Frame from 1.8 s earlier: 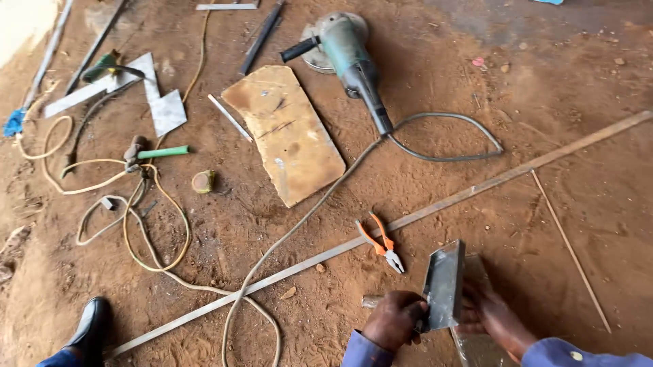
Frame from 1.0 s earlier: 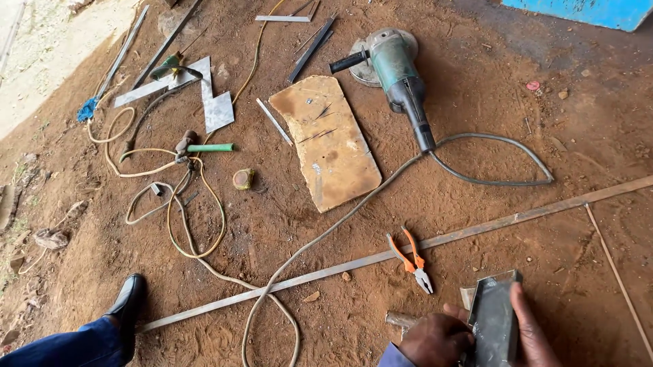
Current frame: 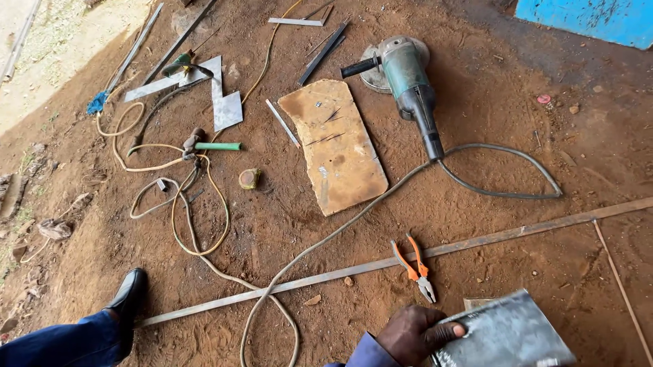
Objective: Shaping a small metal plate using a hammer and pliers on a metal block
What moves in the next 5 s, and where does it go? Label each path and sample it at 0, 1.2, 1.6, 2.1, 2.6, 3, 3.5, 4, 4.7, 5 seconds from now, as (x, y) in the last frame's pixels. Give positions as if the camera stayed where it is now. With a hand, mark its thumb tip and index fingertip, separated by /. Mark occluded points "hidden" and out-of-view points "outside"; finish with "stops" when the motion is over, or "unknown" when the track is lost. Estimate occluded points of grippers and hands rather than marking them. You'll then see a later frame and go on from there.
small folded metal plate: (500, 336) (500, 306) (509, 321) (505, 326) (501, 337) (499, 333) (499, 337) (503, 335) (515, 316) (514, 306)
small all-metal hammer: (402, 327) (402, 327) (424, 343) (412, 334) (460, 309) (478, 305) (486, 300) (472, 291) (421, 328) (422, 325)
left hand: (464, 329)/(439, 343) (435, 299)/(466, 326) (425, 330)/(415, 345) (421, 349)/(402, 351) (454, 330)/(469, 342) (481, 322)/(475, 322) (488, 318)/(475, 326) (471, 309)/(466, 322) (422, 331)/(430, 362) (424, 330)/(439, 360)
right hand: (509, 300)/(462, 302) (507, 303)/(499, 307) (521, 314)/(517, 322) (521, 352)/(525, 335) (521, 350)/outside outside/(522, 358) outside/(524, 361) outside/(528, 348) (522, 315)/(517, 299) (519, 302)/(513, 301)

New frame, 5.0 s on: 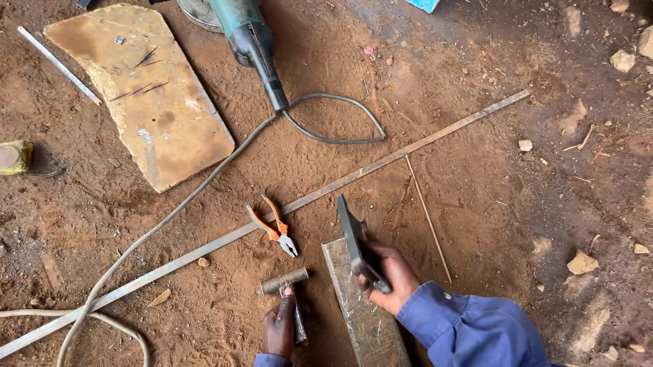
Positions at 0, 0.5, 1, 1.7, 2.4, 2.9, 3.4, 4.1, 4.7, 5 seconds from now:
small folded metal plate: (359, 245) (356, 233) (352, 231) (345, 226) (367, 219) (369, 220) (339, 248) (345, 246) (350, 248) (358, 256)
small all-metal hammer: (287, 285) (286, 285) (286, 284) (287, 285) (288, 288) (286, 288) (297, 307) (330, 312) (333, 302) (328, 307)
left hand: (289, 289)/(306, 311) (290, 288)/(303, 312) (290, 288)/(304, 311) (290, 289)/(306, 311) (307, 298)/(302, 315) (304, 301)/(298, 313) (317, 317)/(313, 284) (327, 327)/(322, 305) (341, 316)/(327, 301) (336, 317)/(333, 299)
right hand: (362, 241)/(357, 241) (355, 234)/(352, 242) (353, 234)/(348, 239) (352, 230)/(343, 233) (359, 229)/(368, 226) (360, 230)/(367, 227) (343, 254)/(337, 255) (350, 256)/(341, 255) (352, 257)/(341, 253) (358, 258)/(347, 256)

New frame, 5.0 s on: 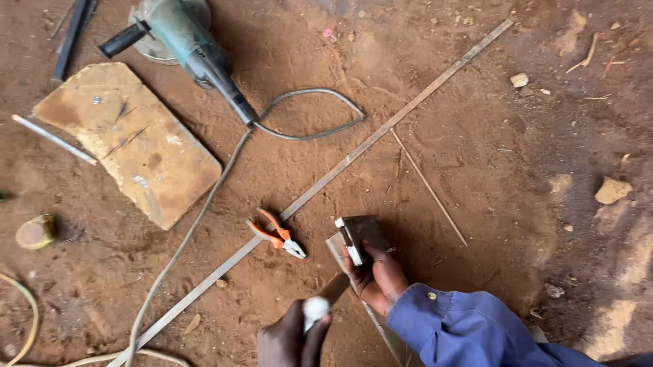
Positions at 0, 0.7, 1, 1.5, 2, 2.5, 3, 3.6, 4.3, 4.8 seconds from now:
small folded metal plate: (359, 240) (328, 250) (307, 264) (286, 281) (266, 271) (344, 244) (348, 256) (344, 249) stops
small all-metal hammer: (323, 299) (311, 329) (311, 329) (311, 329) (311, 329) (321, 322) (302, 303) (288, 244) (297, 250) (281, 268)
left hand: (327, 308)/(326, 290) (284, 280)/(296, 298) (289, 256)/(299, 263) (259, 258)/(271, 278) (240, 287)/(263, 266) (328, 329)/(315, 362) (323, 326)/(320, 340) (302, 270)/(303, 270) (313, 269)/(313, 238) (288, 286)/(304, 304)
right hand: (360, 241)/(349, 242) (328, 261)/(326, 241) (312, 275)/(309, 254) (294, 283)/(292, 269) (287, 278)/(280, 264) (357, 251)/(351, 241) (372, 270)/(369, 268) (378, 265)/(363, 259) (374, 264)/(358, 257) (366, 264)/(358, 254)

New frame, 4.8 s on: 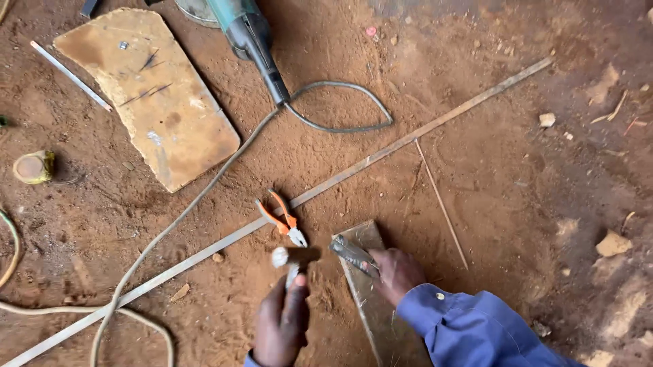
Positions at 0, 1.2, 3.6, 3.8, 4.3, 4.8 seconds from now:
small folded metal plate: (354, 255) (383, 272) hidden (380, 304) (370, 291) (367, 292)
small all-metal hammer: (295, 259) outside stops
orange-handled pliers: (286, 221) (279, 229) (315, 300) (302, 310) (303, 298) (305, 298)
left hand: (299, 279)/(309, 300) (267, 238)/(280, 206) (300, 309)/(302, 289) (307, 331)/(317, 318) (308, 320)/(314, 311) (325, 307)/(319, 300)
right hand: (370, 272)/(363, 260) (383, 266)/(375, 264) unknown

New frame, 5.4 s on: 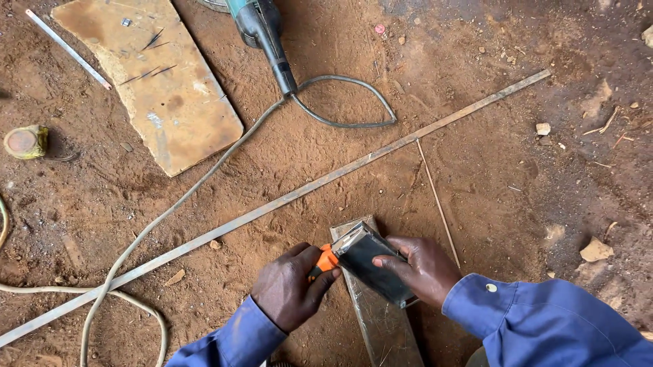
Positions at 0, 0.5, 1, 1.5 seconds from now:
small folded metal plate: (373, 264) (376, 266) (388, 282) (391, 281)
orange-handled pliers: (326, 260) (313, 248) (298, 252) (347, 263)
left hand: (337, 270)/(327, 264) (325, 263)/(316, 253) (306, 266)/(298, 264) (346, 270)/(331, 277)
right hand: (375, 259)/(372, 256) (377, 260)/(367, 257) (373, 283)/(376, 261) (377, 286)/(395, 273)

